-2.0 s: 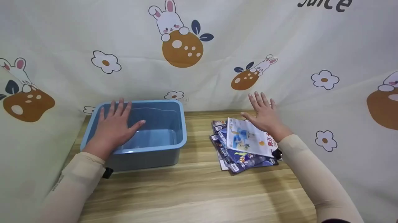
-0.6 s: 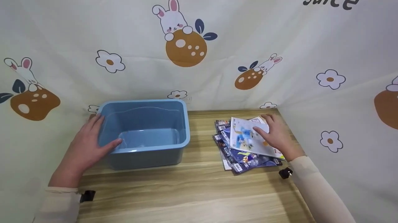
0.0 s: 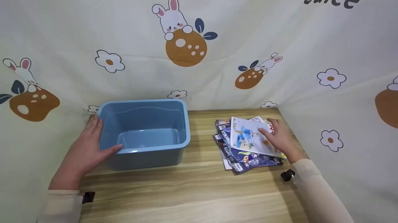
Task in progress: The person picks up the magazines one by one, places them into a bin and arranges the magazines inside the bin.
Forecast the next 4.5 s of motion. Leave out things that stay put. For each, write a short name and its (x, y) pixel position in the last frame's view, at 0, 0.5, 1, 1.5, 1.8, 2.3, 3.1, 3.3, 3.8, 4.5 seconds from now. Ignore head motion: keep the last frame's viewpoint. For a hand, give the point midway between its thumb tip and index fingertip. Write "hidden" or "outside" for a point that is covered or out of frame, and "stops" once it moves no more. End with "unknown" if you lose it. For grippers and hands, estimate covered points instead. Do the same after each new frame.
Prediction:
white magazine with red title: (255, 136) (256, 136) (257, 137) (257, 137) (258, 136) (259, 135) (255, 130) (250, 127) (241, 117) (228, 110)
right hand: (261, 126) (274, 130) (274, 136) (271, 136) (274, 136) (275, 130) (272, 126) (268, 123) (261, 113) (250, 104)

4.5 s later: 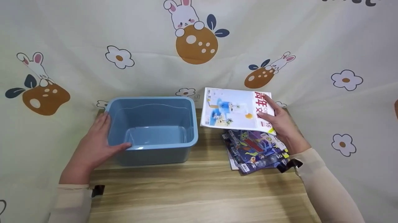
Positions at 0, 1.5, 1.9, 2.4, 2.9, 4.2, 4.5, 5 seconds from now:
white magazine with red title: (237, 110) (198, 109) (185, 111) (172, 113) (161, 115) (149, 122) (150, 123) (157, 129)
right hand: (260, 104) (220, 98) (205, 100) (192, 102) (180, 103) (164, 109) stops

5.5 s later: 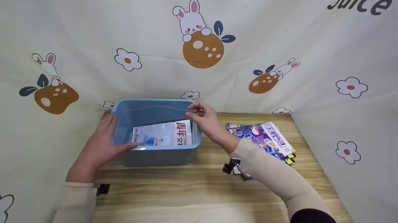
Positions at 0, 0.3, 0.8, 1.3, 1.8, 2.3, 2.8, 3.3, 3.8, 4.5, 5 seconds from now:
right hand: (185, 114) (211, 120) (240, 136) (255, 137) (269, 133) (275, 134) (272, 135) (271, 136) (269, 133) (269, 134) (271, 130)

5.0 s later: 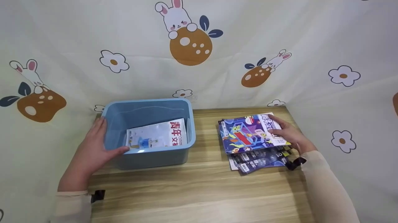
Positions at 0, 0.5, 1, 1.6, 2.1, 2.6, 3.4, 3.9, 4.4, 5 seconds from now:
colorful purple cartoon magazine: (253, 133) (250, 126) (244, 119) (235, 113) (223, 109) (207, 109) (183, 115) (169, 117) (158, 120) (151, 123)
right hand: (266, 124) (267, 119) (262, 113) (255, 105) (244, 100) (230, 100) (207, 104) (194, 105) (182, 107) (170, 108)

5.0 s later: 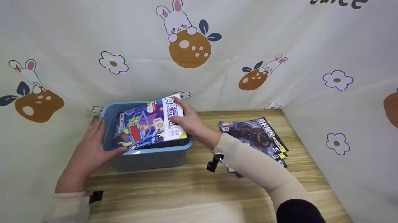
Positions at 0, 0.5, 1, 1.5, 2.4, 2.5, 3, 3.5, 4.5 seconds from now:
colorful purple cartoon magazine: (149, 124) (147, 125) (146, 127) (154, 138) stops
dark sci-fi cover magazine: (254, 138) (254, 138) (254, 138) (254, 138) (254, 138) (254, 138) (255, 142) (256, 144) (261, 142)
right hand: (169, 109) (164, 111) (161, 113) (165, 115) (237, 131) (246, 130) (264, 131) (265, 132) (268, 129)

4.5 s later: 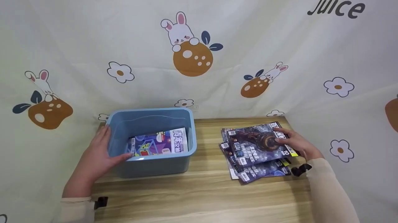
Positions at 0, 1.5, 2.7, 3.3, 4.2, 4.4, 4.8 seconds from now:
dark sci-fi cover magazine: (259, 144) (248, 130) (238, 125) (231, 122) (212, 123) (207, 123) (197, 124)
right hand: (271, 136) (264, 124) (256, 116) (248, 114) (230, 114) (225, 113) (215, 114)

